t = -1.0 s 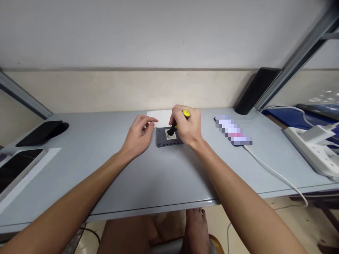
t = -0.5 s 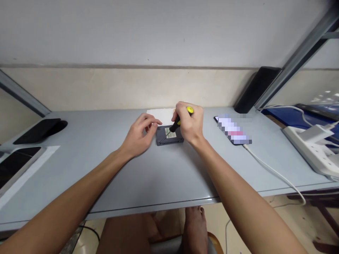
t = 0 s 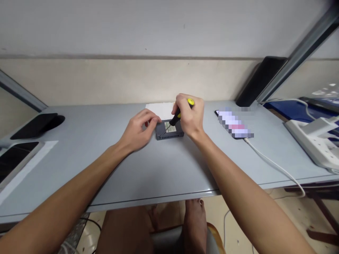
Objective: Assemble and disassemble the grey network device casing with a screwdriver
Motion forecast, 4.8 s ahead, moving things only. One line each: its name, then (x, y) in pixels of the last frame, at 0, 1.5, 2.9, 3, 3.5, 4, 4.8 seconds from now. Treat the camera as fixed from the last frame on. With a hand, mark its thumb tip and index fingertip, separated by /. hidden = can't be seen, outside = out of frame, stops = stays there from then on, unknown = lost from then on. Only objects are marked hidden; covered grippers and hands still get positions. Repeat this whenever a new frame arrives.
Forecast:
left hand: (156, 119)/(161, 124) (159, 122)/(162, 130) (155, 129)/(165, 130) (152, 131)/(164, 131) (153, 137)/(165, 131) stops
right hand: (177, 95)/(177, 116) (174, 91)/(175, 113) (180, 100)/(176, 115) stops

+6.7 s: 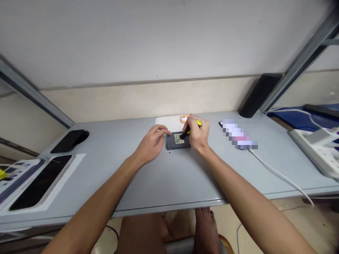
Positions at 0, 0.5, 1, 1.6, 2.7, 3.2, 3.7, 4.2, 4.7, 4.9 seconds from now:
left hand: (161, 135)/(171, 136) (161, 138)/(171, 139) (162, 141)/(172, 144) (163, 141)/(174, 141) (163, 141)/(174, 142) (164, 144)/(174, 142) (166, 149)/(175, 144) stops
right hand: (189, 120)/(186, 134) (191, 120)/(188, 134) (187, 122)/(186, 137) (185, 123)/(184, 138) (189, 122)/(186, 137) (187, 123)/(184, 139) stops

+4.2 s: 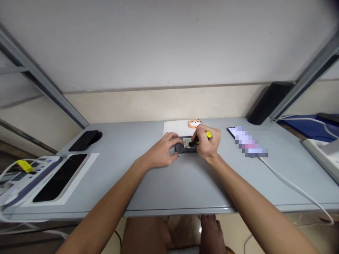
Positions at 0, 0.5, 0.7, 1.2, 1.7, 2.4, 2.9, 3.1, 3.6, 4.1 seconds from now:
black and yellow screwdriver: (196, 140) (194, 142) (196, 141) (195, 141) (195, 142) (206, 134) (206, 127) (203, 127) stops
left hand: (176, 152)/(184, 148) (175, 153)/(184, 148) (175, 153)/(184, 148) (176, 155)/(184, 148) (176, 153)/(184, 147) (181, 153)/(184, 145) (174, 136)/(180, 143) (169, 132)/(176, 138) (172, 138)/(177, 140) (173, 138)/(177, 140)
right hand: (198, 129)/(194, 144) (197, 129)/(194, 145) (200, 129)/(194, 144) (198, 129)/(194, 145) (199, 129)/(194, 145) (212, 123)/(204, 135) (215, 112)/(207, 124) (210, 111)/(202, 125) stops

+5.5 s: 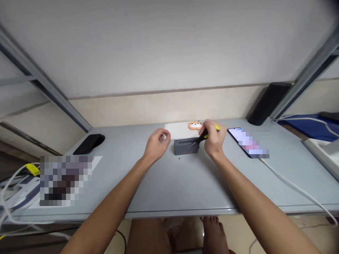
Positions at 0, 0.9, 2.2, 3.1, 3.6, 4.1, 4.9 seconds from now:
black and yellow screwdriver: (203, 136) (196, 141) (191, 129) (204, 123) (214, 124) (212, 136) (196, 146)
small black screw: (180, 159) (180, 159) (172, 132) (172, 135) stops
left hand: (168, 136)/(169, 138) (168, 133)/(169, 135) (172, 132)/(173, 134) (169, 132)/(172, 132) (189, 140)/(189, 139) (184, 137)/(185, 143) (184, 137)/(185, 143)
right hand: (207, 124)/(202, 137) (190, 132)/(195, 145) (197, 116)/(191, 127) (213, 112)/(206, 121) (225, 111)/(217, 121) (211, 121)/(211, 134) (197, 130)/(197, 144)

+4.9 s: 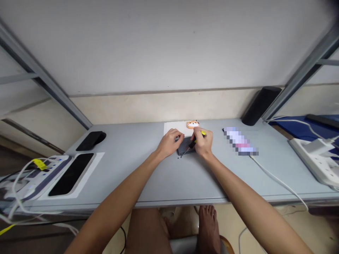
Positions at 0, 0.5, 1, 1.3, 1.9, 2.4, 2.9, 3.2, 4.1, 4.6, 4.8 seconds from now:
black and yellow screwdriver: (193, 143) (191, 142) (198, 130) (198, 129) (200, 126) (202, 125) (207, 125) (207, 125) (215, 131) (192, 136) (195, 138)
grey device casing cover: (186, 145) (186, 145) (186, 145) (186, 145) (186, 145) (186, 145) (186, 145) (186, 145) (192, 145) (191, 148) (195, 147)
small black screw: (179, 158) (177, 158) (178, 134) (173, 133) (168, 131) (165, 132) hidden hidden (172, 132) stops
left hand: (182, 135)/(183, 141) (176, 127)/(178, 133) (181, 136)/(180, 137) (173, 132)/(174, 134) (168, 132)/(170, 133) (164, 131)/(166, 132) (164, 133)/(166, 133) (168, 132)/(169, 134) (191, 152)/(195, 136) (180, 141)/(185, 130) (180, 144)/(186, 133)
right hand: (194, 130)/(194, 142) (192, 126)/(190, 139) (205, 117)/(199, 127) (204, 117)/(199, 126) (209, 118)/(202, 125) (213, 114)/(205, 123) (219, 113)/(210, 122) (218, 114)/(210, 122) (223, 115)/(219, 126) (195, 120)/(194, 133) (197, 120)/(199, 133)

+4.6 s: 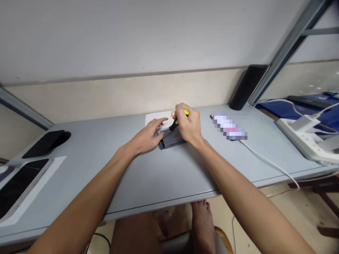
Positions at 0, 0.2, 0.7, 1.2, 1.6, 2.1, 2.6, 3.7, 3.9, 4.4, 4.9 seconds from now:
black and yellow screwdriver: (175, 124) (179, 126) (190, 120) (186, 122) (182, 121) (179, 115) (172, 110) (175, 115) (177, 113) stops
grey device casing cover: (174, 138) (179, 137) (188, 134) (185, 135) stops
left hand: (164, 133)/(169, 120) (164, 136)/(170, 124) (157, 139)/(169, 135) (168, 140)/(174, 131) (173, 144)/(178, 133) (173, 144)/(173, 140) (174, 144)/(172, 143) (173, 146)/(174, 142) (172, 146)/(174, 141) (172, 146)/(173, 142) (169, 144)/(170, 142)
right hand: (177, 104)/(177, 120) (180, 104)/(182, 120) (194, 98)/(195, 113) (188, 100)/(188, 116) (179, 102)/(183, 111) (181, 96)/(175, 100) (166, 91)/(171, 104) (180, 85)/(167, 103) (185, 83)/(174, 102) (185, 83)/(176, 104) (175, 92)/(175, 100)

